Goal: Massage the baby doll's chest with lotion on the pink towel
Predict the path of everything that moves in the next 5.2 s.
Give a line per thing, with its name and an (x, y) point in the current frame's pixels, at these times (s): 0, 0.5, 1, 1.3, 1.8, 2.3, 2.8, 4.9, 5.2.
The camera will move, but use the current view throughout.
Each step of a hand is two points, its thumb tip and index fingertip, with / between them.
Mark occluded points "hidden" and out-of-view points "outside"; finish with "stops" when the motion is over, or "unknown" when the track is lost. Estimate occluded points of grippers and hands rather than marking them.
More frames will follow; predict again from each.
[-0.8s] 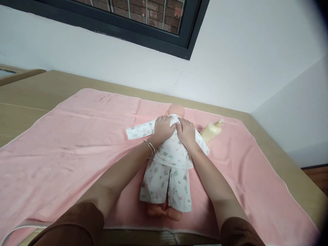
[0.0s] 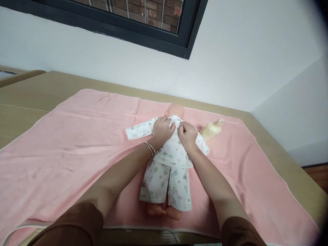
baby doll in white patterned pajamas: (171, 155) (171, 154) (171, 156) (172, 157) (171, 156) (172, 157) (171, 157) (153, 162) (153, 162)
left hand: (172, 122)/(172, 123) (173, 123)/(172, 117) (171, 122)/(169, 117) (169, 120)/(168, 117) (167, 119)/(167, 115) (167, 119)/(163, 110) (167, 119)/(163, 110) (164, 98)/(174, 94) (188, 111)/(198, 102)
right hand: (182, 125)/(178, 124) (177, 123)/(178, 118) (178, 124)/(180, 124) (182, 121)/(184, 112) (173, 126)/(173, 116) (174, 126)/(173, 118) (171, 132)/(169, 122) (152, 142)/(157, 109) (183, 130)/(188, 99)

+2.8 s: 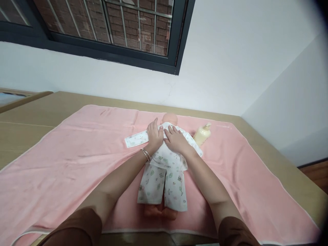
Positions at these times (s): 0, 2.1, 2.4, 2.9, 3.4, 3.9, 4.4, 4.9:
baby doll in white patterned pajamas: (166, 161) (145, 159) (145, 159) (145, 159) (145, 159) (162, 160) stops
left hand: (161, 127)/(158, 119) (155, 109)/(164, 105) (175, 118)/(184, 110) (149, 104)/(165, 102) (161, 112)/(173, 112) (157, 121)/(162, 120) (155, 121)/(160, 120) (158, 121)/(161, 121)
right hand: (165, 138)/(164, 129) (146, 144)/(149, 118) (170, 133)/(171, 109) (143, 155)/(142, 129) (165, 130)/(164, 114) (165, 131)/(165, 124) (163, 133)/(160, 127) (163, 134)/(160, 129)

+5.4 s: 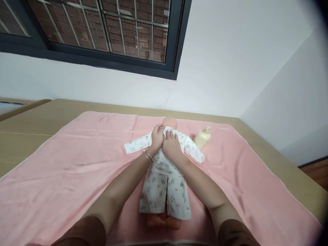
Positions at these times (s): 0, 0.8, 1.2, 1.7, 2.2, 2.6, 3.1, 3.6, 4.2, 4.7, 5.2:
left hand: (163, 127)/(164, 126) (167, 133)/(169, 129) (168, 132)/(166, 129) (168, 132)/(166, 128) (167, 134)/(168, 132) (167, 134)/(168, 130) (167, 134)/(168, 129) (166, 134)/(167, 131) (166, 135)/(168, 133) (166, 135)/(169, 134) (166, 135)/(166, 130)
right hand: (164, 141)/(163, 133) (173, 132)/(175, 132) (172, 132)/(173, 134) (172, 133)/(173, 133) (172, 133)/(173, 136) (172, 134)/(171, 132) stops

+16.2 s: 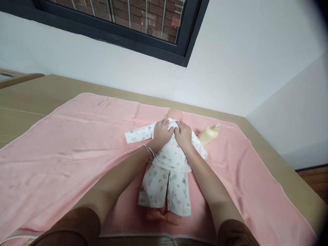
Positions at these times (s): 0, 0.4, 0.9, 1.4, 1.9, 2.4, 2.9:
left hand: (171, 127)/(170, 121) (170, 127)/(171, 122) (171, 127)/(172, 121) (172, 127)/(172, 123) (171, 127)/(172, 123) (171, 127)/(173, 124) (171, 128)/(174, 128)

